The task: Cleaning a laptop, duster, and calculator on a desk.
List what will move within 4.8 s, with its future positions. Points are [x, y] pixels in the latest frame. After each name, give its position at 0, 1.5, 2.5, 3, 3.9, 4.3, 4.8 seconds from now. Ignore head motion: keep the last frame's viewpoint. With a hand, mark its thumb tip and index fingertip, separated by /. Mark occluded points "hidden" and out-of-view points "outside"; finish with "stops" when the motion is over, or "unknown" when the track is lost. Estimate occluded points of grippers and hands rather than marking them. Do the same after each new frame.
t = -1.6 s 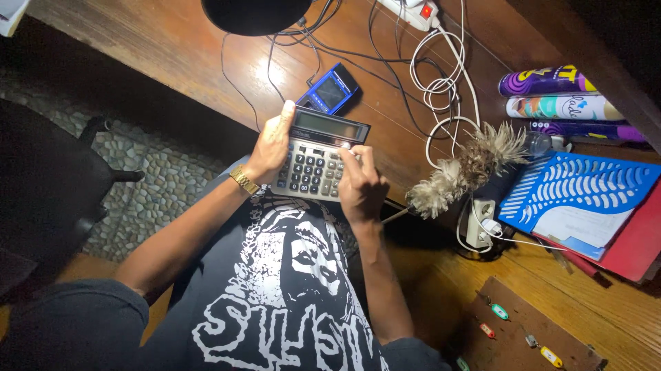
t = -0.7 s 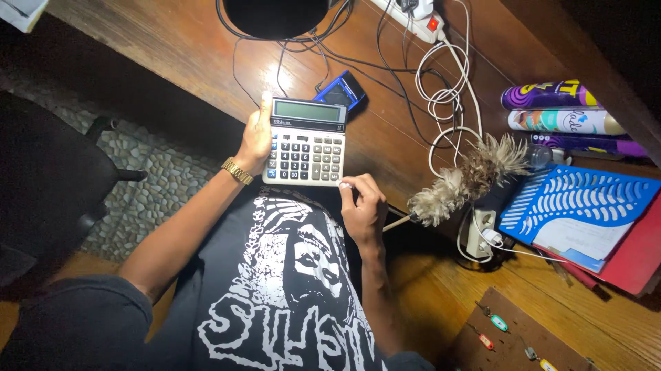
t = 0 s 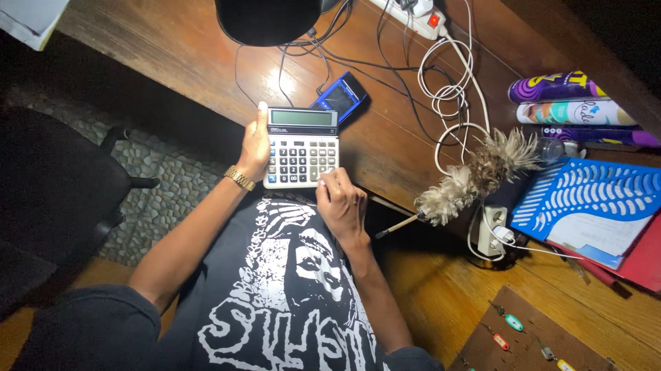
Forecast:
silver desktop calculator with black back: [303, 148] [329, 160] [339, 196] [336, 168] [331, 167] [322, 171] [320, 166]
small white tissue wad: [321, 182] hidden [376, 135] [380, 123] [337, 144] [346, 165] [335, 159]
left hand: [262, 107]/[288, 127] [294, 119]/[304, 144] [334, 141]/[347, 165] [328, 143]/[343, 153] [321, 153]/[331, 144] [308, 153]/[319, 150] [312, 150]/[318, 153]
right hand: [323, 182]/[322, 176] [300, 156]/[297, 148] [391, 137]/[384, 130] [383, 119]/[382, 122] [336, 145]/[342, 143] [345, 170]/[343, 163] [337, 168]/[336, 160]

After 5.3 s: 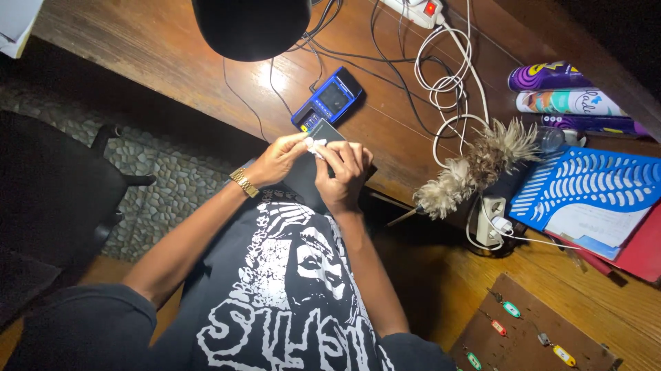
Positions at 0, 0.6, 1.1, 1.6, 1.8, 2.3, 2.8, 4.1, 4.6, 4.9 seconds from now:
silver desktop calculator with black back: [315, 167] [338, 151] [340, 160] [343, 168] [343, 168] [351, 158] [365, 162] [366, 144] stops
small white tissue wad: [315, 146] [367, 145] [358, 138] [348, 136] [388, 142] hidden hidden hidden hidden hidden
left hand: [311, 147]/[320, 148] [318, 138]/[317, 97] [315, 147]/[315, 120] [320, 153]/[322, 128] [318, 159]/[319, 132] [348, 150]/[336, 123] [344, 152]/[337, 128] [331, 157]/[327, 150] [302, 136]/[298, 108] [302, 125]/[293, 111]
right hand: [316, 154]/[315, 148] [364, 147]/[367, 140] [356, 140]/[359, 136] [345, 138]/[347, 137] [383, 140]/[386, 137] [341, 170]/[360, 148] [392, 173]/[378, 166] [384, 157]/[380, 156] [390, 151]/[391, 154] [388, 149]/[391, 153]

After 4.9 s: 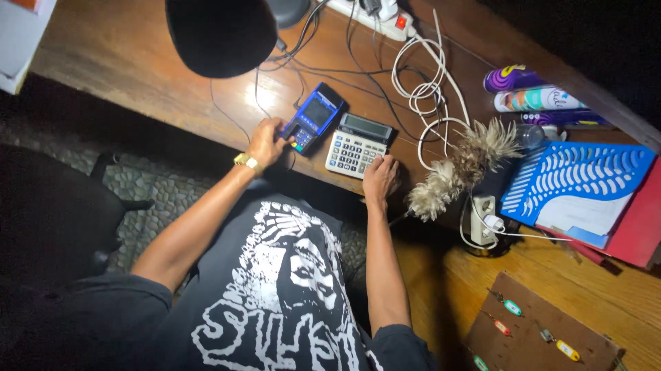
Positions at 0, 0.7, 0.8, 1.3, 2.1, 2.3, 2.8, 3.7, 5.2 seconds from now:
left hand: [292, 137]/[283, 125] [287, 143]/[282, 125] [287, 145]/[284, 126] [293, 154]/[287, 139] [297, 143]/[291, 148] [298, 142]/[291, 145] [298, 143]/[290, 147] [298, 143]/[300, 117] [299, 142]/[299, 122]
right hand: [377, 155]/[381, 158] [299, 152]/[308, 152] [299, 150]/[308, 153] [307, 154]/[315, 154] [312, 151]/[323, 131] [311, 150]/[322, 132] [313, 147]/[323, 132] [312, 149]/[324, 131] [305, 166]/[324, 140]

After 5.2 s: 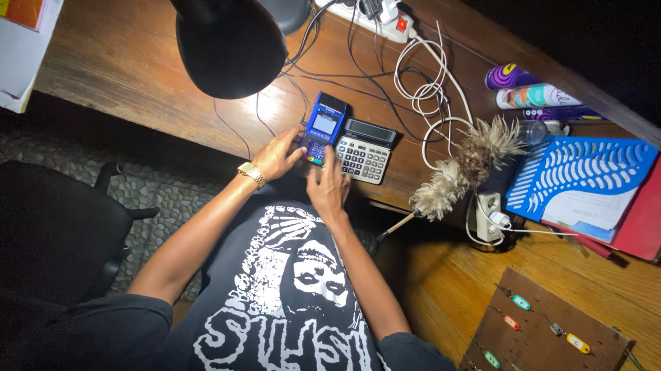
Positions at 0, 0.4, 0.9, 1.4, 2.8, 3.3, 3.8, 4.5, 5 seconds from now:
small white tissue wad: hidden hidden hidden hidden hidden [325, 185] [357, 183] [363, 155] [369, 150]
right hand: [311, 172]/[329, 146] [301, 171]/[327, 140] [301, 174]/[325, 146] [300, 171]/[326, 143] [302, 188]/[321, 161] [321, 183]/[321, 177] [354, 180]/[353, 174] [361, 150]/[364, 146] [363, 146]/[362, 146]

